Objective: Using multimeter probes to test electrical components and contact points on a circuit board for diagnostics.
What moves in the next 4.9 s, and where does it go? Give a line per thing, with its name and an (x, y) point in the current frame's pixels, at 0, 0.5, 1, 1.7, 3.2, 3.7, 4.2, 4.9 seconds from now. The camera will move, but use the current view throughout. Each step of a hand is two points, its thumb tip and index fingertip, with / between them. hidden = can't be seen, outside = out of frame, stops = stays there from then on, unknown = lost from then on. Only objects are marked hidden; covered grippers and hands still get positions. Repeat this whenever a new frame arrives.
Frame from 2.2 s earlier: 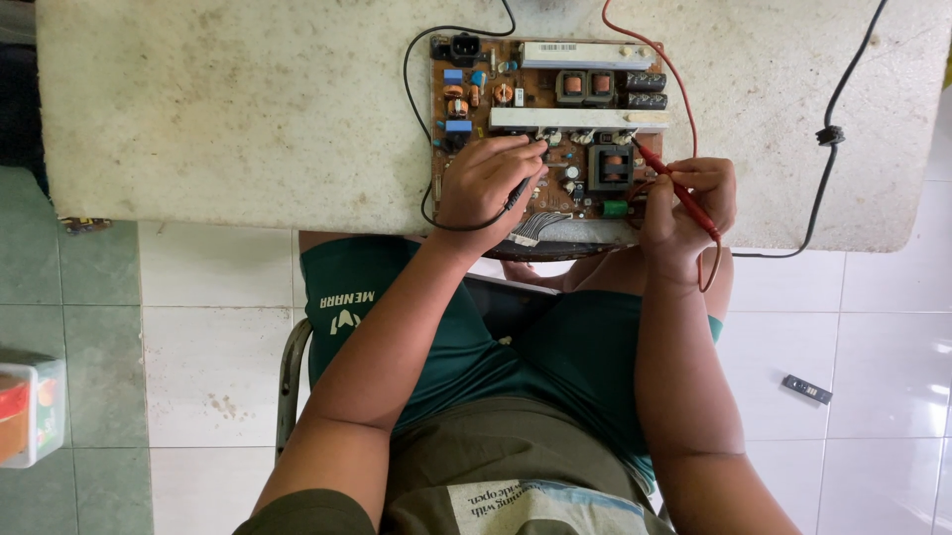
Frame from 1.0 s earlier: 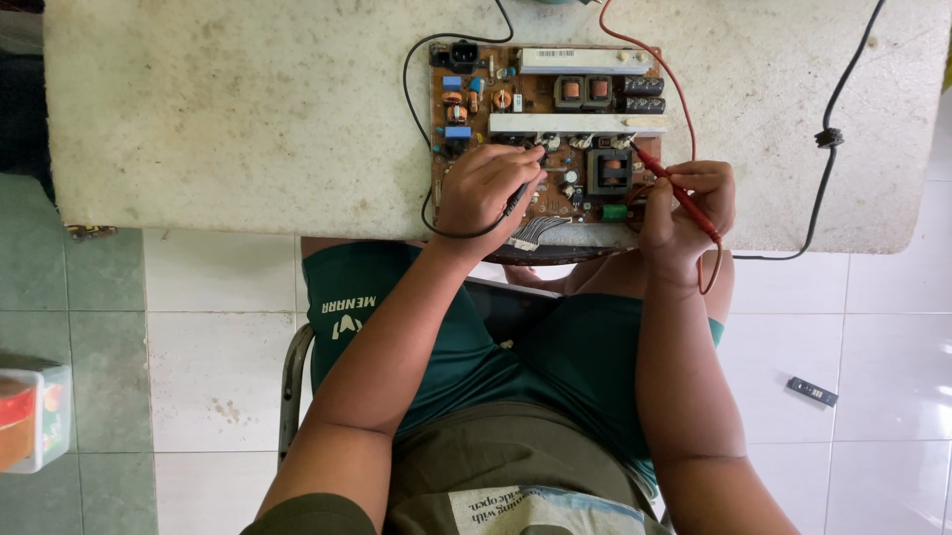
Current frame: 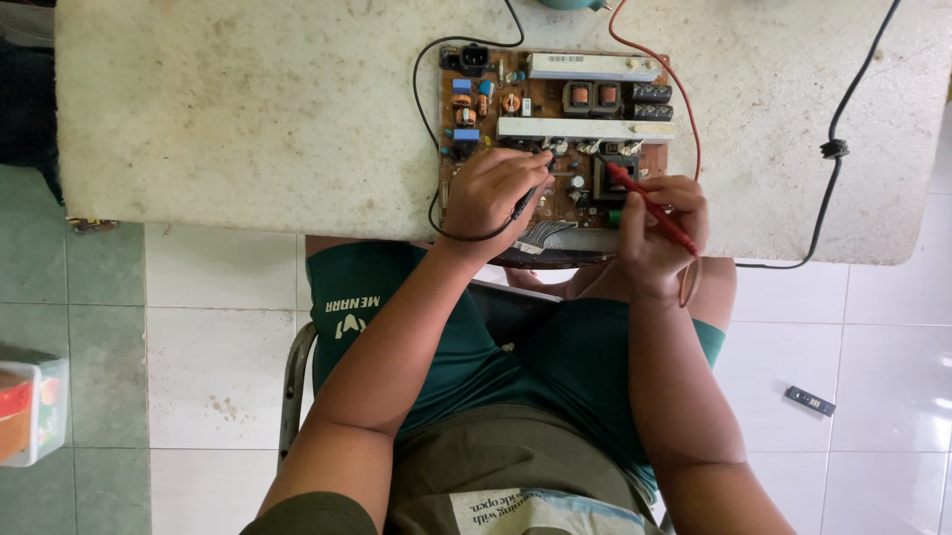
black multimeter probe: (531, 190) (532, 190) (532, 191) (532, 188) (492, 178) stops
left hand: (551, 173)/(549, 176) (551, 175)/(548, 178) (551, 171)/(551, 177) (552, 175)/(547, 175) (517, 157)/(511, 169) stops
right hand: (632, 186)/(652, 203) (625, 179)/(635, 196) stops

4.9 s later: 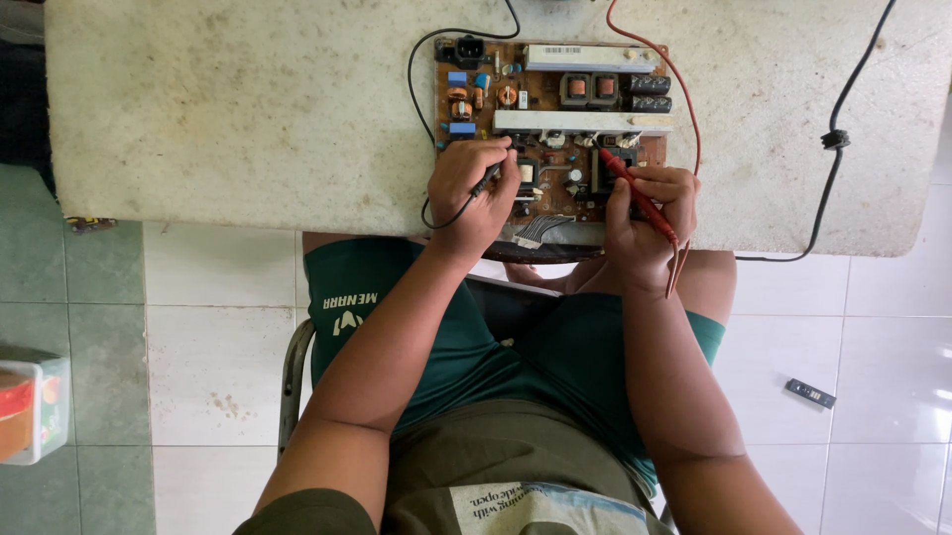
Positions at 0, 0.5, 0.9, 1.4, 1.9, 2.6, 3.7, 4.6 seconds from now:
red multimeter probe: (637, 193) (637, 195) (637, 195) (637, 195) (638, 196) (638, 195) (656, 198) (603, 85)
black multimeter probe: (489, 172) (490, 172) (489, 174) (491, 173) (464, 165) (441, 65) stops
left hand: (514, 150)/(510, 161) (515, 150)/(511, 163) (515, 151)/(509, 162) (515, 150)/(509, 163) (498, 138)/(493, 142) (470, 60)/(455, 58) (472, 59)/(460, 65) (472, 64)/(462, 67)
right hand: (621, 175)/(632, 190) (622, 175)/(633, 191) (622, 174)/(634, 190) (624, 175)/(634, 190) (624, 176)/(634, 191) (628, 180)/(642, 191) (644, 181)/(659, 191) (579, 79)/(593, 77)

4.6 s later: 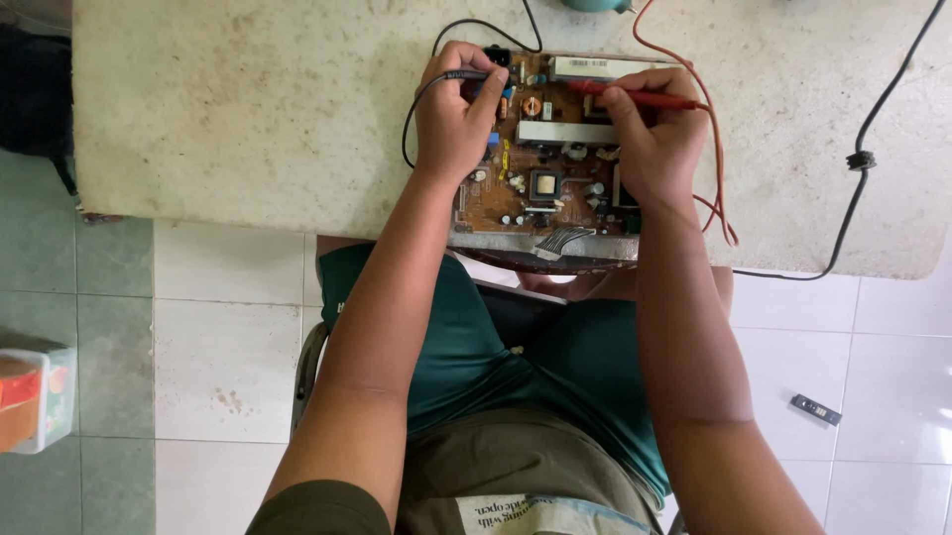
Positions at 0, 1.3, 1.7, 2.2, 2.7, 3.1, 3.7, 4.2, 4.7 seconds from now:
red multimeter probe: (632, 97) (611, 104) stops
right hand: (608, 90)/(623, 88) (590, 102)/(596, 99) stops

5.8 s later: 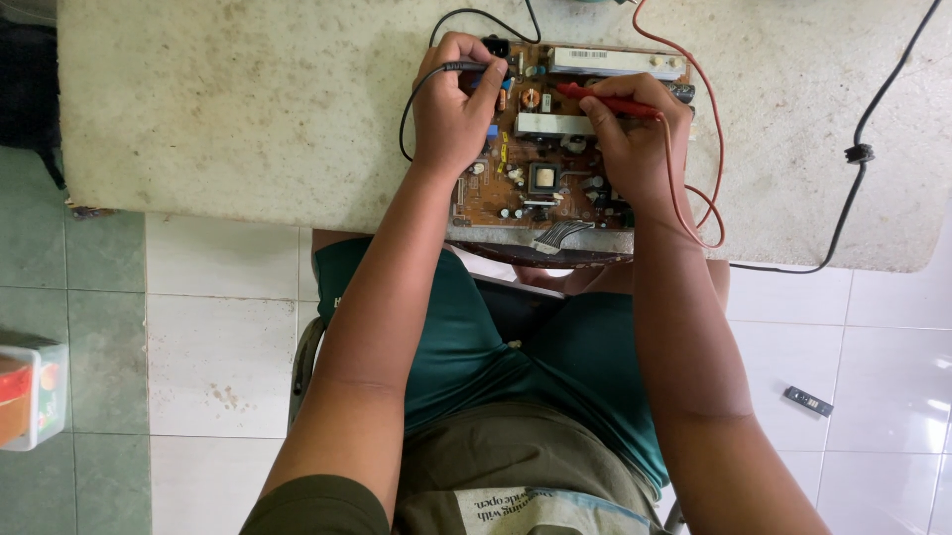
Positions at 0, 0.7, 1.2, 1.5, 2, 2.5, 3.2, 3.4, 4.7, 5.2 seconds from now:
black multimeter probe: (472, 65) (458, 63) (430, 77) (430, 76) (415, 145) (410, 154) (414, 152) (418, 151) (441, 166) (446, 167)
left hand: (499, 63)/(488, 64) (490, 55)/(471, 45) (451, 69)/(436, 53) (453, 68)/(434, 49) (440, 134)/(414, 126) (429, 142)/(414, 138) (435, 143)/(425, 140) (436, 141)/(435, 144) (467, 150)/(459, 159) (472, 151)/(464, 160)

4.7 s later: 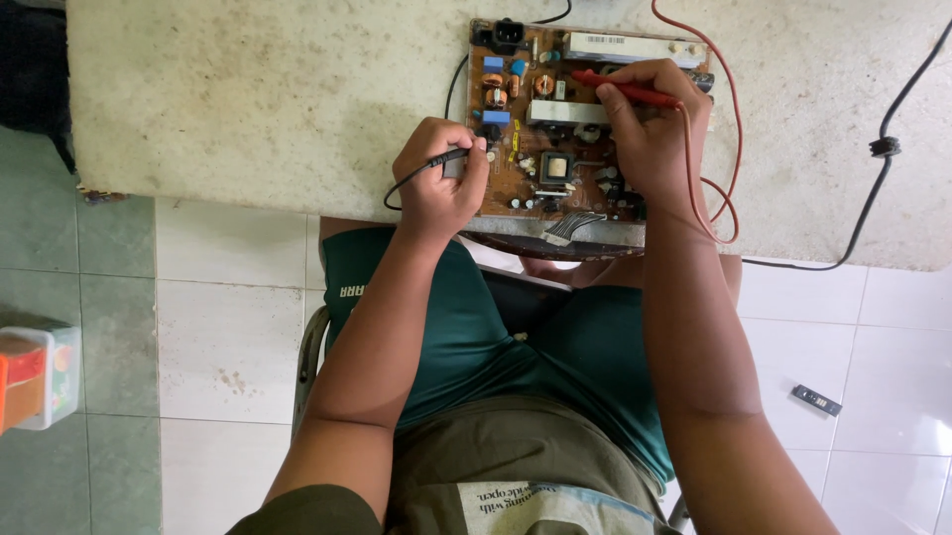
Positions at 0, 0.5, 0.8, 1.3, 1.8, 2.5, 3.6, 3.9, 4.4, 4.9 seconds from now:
right hand: (606, 84)/(614, 82) (607, 83)/(614, 80) (606, 84)/(615, 81) (606, 84)/(614, 80) (607, 83)/(614, 80) (612, 81)/(618, 80) (625, 76)/(636, 90) stops

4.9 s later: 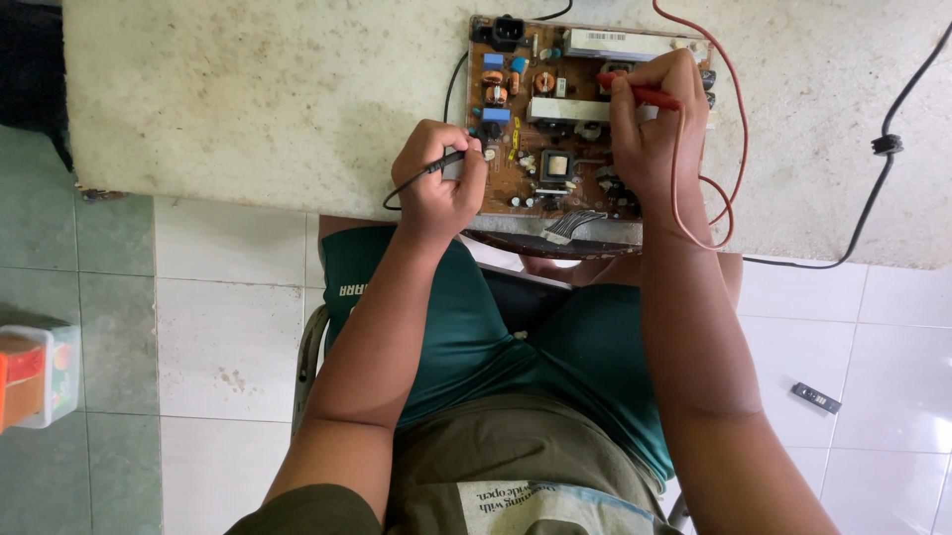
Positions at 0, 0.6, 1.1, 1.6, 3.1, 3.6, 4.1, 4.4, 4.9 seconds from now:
red multimeter probe: (637, 92) (638, 93) (638, 93) (637, 92) (770, 123) (772, 124) (803, 81) (689, 58) (659, 77)
black multimeter probe: (449, 158) (475, 179) (477, 178) (469, 167) stops
left hand: (470, 141)/(466, 149) (488, 153)/(488, 158) (490, 151)/(489, 157) (483, 144)/(473, 155) stops
right hand: (626, 77)/(632, 90) (624, 79)/(630, 87) (624, 78)/(632, 88) (626, 78)/(632, 86) (767, 120)/(775, 120) (769, 117)/(778, 122) (803, 68)/(818, 78) (682, 50)/(694, 43) (653, 73)/(662, 68)

